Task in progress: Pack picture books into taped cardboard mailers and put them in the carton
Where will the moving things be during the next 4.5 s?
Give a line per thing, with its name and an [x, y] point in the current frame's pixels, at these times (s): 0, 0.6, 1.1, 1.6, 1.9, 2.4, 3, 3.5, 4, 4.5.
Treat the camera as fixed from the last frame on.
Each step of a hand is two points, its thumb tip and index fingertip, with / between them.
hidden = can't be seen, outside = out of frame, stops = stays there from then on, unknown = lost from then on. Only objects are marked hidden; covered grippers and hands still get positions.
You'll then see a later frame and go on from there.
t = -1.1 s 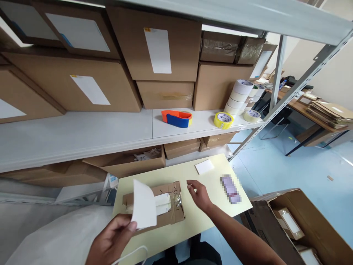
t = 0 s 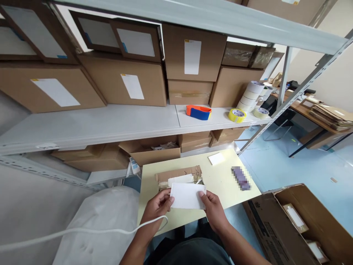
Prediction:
white adhesive label: [188, 196] [172, 202] [164, 218] [153, 211] [153, 208] [162, 205] [149, 177] [101, 194] [128, 189] [149, 180]
white label backing paper: hidden hidden hidden hidden hidden hidden [167, 175] [168, 148] [172, 143] hidden
left hand: [175, 196]/[175, 192] [155, 201]/[159, 193] [157, 196]/[164, 191] [154, 182]/[160, 178] [156, 180]/[161, 180] [162, 189]/[166, 187] [138, 181]/[143, 184] [96, 203]/[98, 204] [110, 205]/[121, 202] [142, 197]/[147, 192]
right hand: [200, 191]/[195, 196] [193, 190]/[191, 185] [169, 189]/[172, 192] [168, 186]/[171, 191] [168, 185]/[171, 190] [168, 176]/[171, 181] [176, 171]/[179, 176] [173, 149]/[172, 149] [172, 143]/[173, 141] [170, 164]/[171, 167]

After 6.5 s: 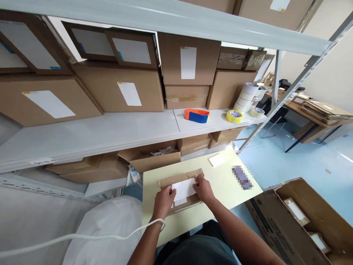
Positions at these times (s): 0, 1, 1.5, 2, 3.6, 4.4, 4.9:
white adhesive label: [184, 189] [182, 187] [180, 186] [179, 186] [271, 218] [312, 219] [316, 203]
taped cardboard mailer: [183, 191] [183, 191] [183, 191] [183, 191] [291, 213] [319, 217] [318, 201]
left hand: [174, 189]/[174, 195] [185, 201]/[185, 186] [188, 209]/[188, 189] [188, 208]/[184, 186] unknown
right hand: [196, 186]/[195, 182] [184, 209]/[184, 188] [187, 211]/[186, 185] [186, 207]/[182, 184] [345, 256]/outside outside outside

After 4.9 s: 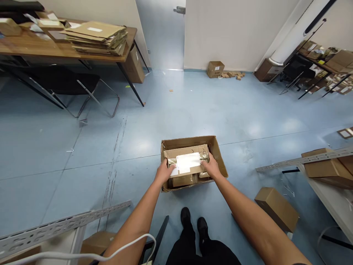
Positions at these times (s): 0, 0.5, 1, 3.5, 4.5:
white adhesive label: [188, 160] [181, 172] [181, 172] hidden hidden
taped cardboard mailer: [187, 160] [182, 171] stops
left hand: [174, 165]/[171, 160] [161, 170]/[154, 164] [174, 222]/[168, 211] unknown
right hand: [202, 161]/[205, 151] [206, 166]/[209, 160] [214, 188]/[211, 182] unknown

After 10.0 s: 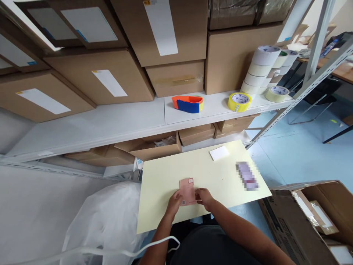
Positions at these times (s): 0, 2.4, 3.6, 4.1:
small pink picture book: [188, 191] [146, 170] [149, 170] [149, 170]
orange and blue tape dispenser: [188, 104] [188, 104] [224, 176] [225, 179]
left hand: [183, 194]/[182, 190] [143, 175]/[143, 173] unknown
right hand: [192, 189]/[193, 194] [178, 139]/[178, 137] [228, 184]/[223, 179] [221, 190]/[220, 184]

